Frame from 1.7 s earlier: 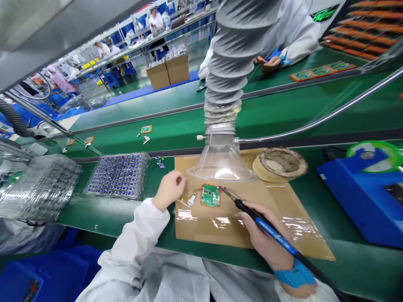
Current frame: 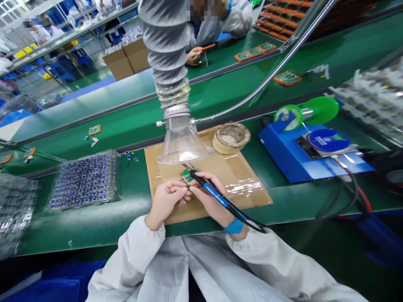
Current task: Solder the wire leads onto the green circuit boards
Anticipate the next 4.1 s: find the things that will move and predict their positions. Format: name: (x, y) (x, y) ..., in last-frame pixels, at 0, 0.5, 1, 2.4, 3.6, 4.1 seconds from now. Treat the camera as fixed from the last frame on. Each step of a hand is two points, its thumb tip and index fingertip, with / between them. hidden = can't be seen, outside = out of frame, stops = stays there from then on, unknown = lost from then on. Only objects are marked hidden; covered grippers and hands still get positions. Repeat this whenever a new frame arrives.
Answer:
blue soldering iron: (214, 193) (228, 189) (234, 192) (232, 193) (267, 165) (256, 157)
green circuit board in orange housing: (188, 176) (192, 177) (193, 178) (193, 178) (188, 181) (140, 150)
left hand: (189, 188)/(185, 188) (183, 185)/(183, 189) (182, 183)/(182, 187) (182, 183)/(183, 187) (178, 187)/(173, 191) (128, 148)/(128, 152)
right hand: (191, 187)/(195, 176) (204, 181)/(207, 173) (215, 186)/(214, 186) (212, 188)/(211, 186) (259, 157)/(258, 148) (245, 148)/(243, 144)

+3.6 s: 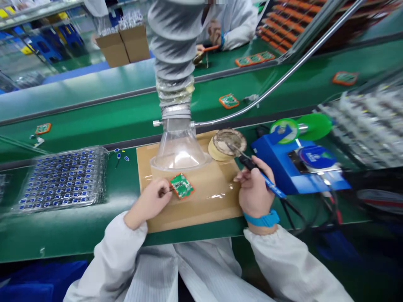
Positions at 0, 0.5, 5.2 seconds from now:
blue soldering iron: (261, 176) (250, 167) (252, 168)
green circuit board in orange housing: (181, 186) (132, 149) (45, 126)
left hand: (170, 192)/(165, 196) (118, 146)/(118, 151) (146, 166)/(148, 167)
right hand: (254, 168)/(254, 158) (241, 157)/(239, 152) unknown

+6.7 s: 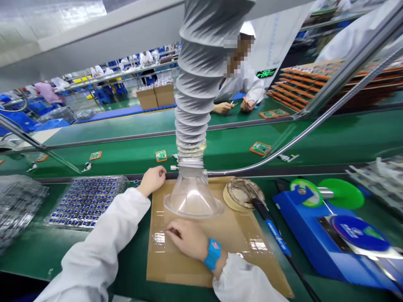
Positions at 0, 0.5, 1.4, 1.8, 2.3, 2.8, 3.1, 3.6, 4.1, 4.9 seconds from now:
blue soldering iron: (271, 226) (271, 226) (271, 226) (271, 226) (273, 263) (204, 246) (204, 244) (219, 256) (224, 267) (219, 264)
green circuit board in orange housing: (161, 155) (163, 158) (181, 224) (186, 225) (186, 225) (184, 221) (183, 220) (189, 224) stops
small blue component with wire leads: hidden hidden hidden hidden (163, 220) (166, 228) (166, 227) (169, 219) stops
left hand: (162, 175)/(165, 174) (159, 167)/(157, 169) (143, 186)/(142, 189) (168, 223)/(166, 225) (174, 223)/(174, 226) (179, 233)/(179, 237) (178, 230)/(178, 234) (176, 221)/(174, 226) stops
right hand: (169, 232)/(168, 234) (168, 233)/(169, 236) (187, 235)/(181, 227) (254, 218)/(250, 213) (259, 242)/(262, 230) (183, 232)/(192, 220) (184, 230)/(192, 219) (199, 235)/(207, 224) (203, 248)/(202, 243) (199, 243)/(199, 241)

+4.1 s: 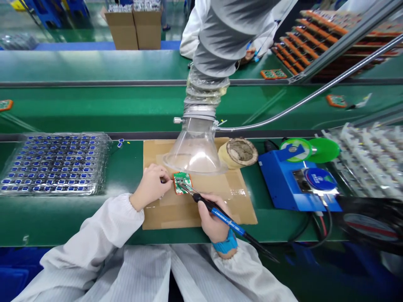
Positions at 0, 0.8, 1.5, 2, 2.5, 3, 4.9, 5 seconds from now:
green circuit board in orange housing: (183, 183) (182, 183) (183, 183) (183, 182) (183, 182) (183, 182) (176, 181) (174, 180)
left hand: (169, 181)/(168, 186) (170, 181)/(169, 186) (170, 181)/(168, 187) (170, 181)/(168, 187) (170, 181)/(168, 187) (171, 181)/(169, 187) (172, 189)/(169, 188) (172, 188)/(169, 184)

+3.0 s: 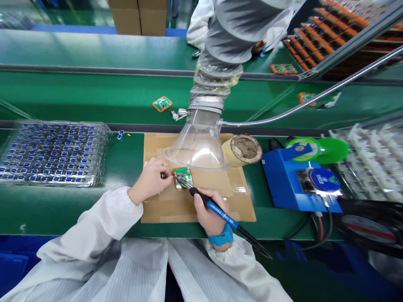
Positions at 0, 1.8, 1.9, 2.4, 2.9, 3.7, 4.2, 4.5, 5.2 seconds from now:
blue soldering iron: (215, 209) hidden hidden hidden hidden (237, 202) (217, 203) (199, 201) (205, 200)
green circuit board in orange housing: (183, 177) (165, 191) (162, 191) (137, 183) (165, 109) (136, 108) stops
green circuit board in orange housing: (162, 104) (162, 104) (162, 104) (162, 104) (162, 104) (146, 132) (182, 187) (179, 186) (185, 188)
small blue component with wire leads: (164, 174) hidden hidden hidden hidden (114, 114) stops
left hand: (170, 176)/(168, 182) (172, 184)/(169, 183) (172, 183)/(169, 179) (155, 156)/(148, 154) (149, 109)/(149, 111) (134, 136)/(126, 138) (172, 182)/(167, 187) (132, 149)/(133, 146) (125, 156)/(124, 153)

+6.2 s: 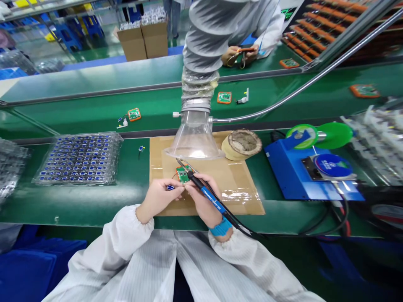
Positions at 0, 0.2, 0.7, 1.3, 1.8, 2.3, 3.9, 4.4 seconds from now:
blue soldering iron: (209, 196) (211, 195) (225, 192) (221, 197) (220, 196) (220, 196) (269, 181) (264, 195)
green circuit board in orange housing: (184, 174) (184, 173) (185, 174) (185, 173) (185, 173) (185, 173) (185, 174) (147, 133)
small blue component with wire leads: (170, 187) (168, 185) (168, 174) (168, 173) (169, 173) (169, 172) (169, 177) hidden
left hand: (186, 189)/(183, 190) (180, 184)/(181, 187) (173, 176)/(175, 180) (172, 177)/(172, 181) (173, 176)/(172, 182) (173, 177)/(172, 182) (172, 179)/(171, 182) (136, 128)/(135, 128)
right hand: (187, 185)/(194, 177) (189, 183)/(195, 175) (208, 183)/(208, 177) (200, 188)/(200, 185) (199, 188)/(199, 184) (199, 188)/(199, 184) (255, 169)/(262, 162) (242, 180)/(251, 176)

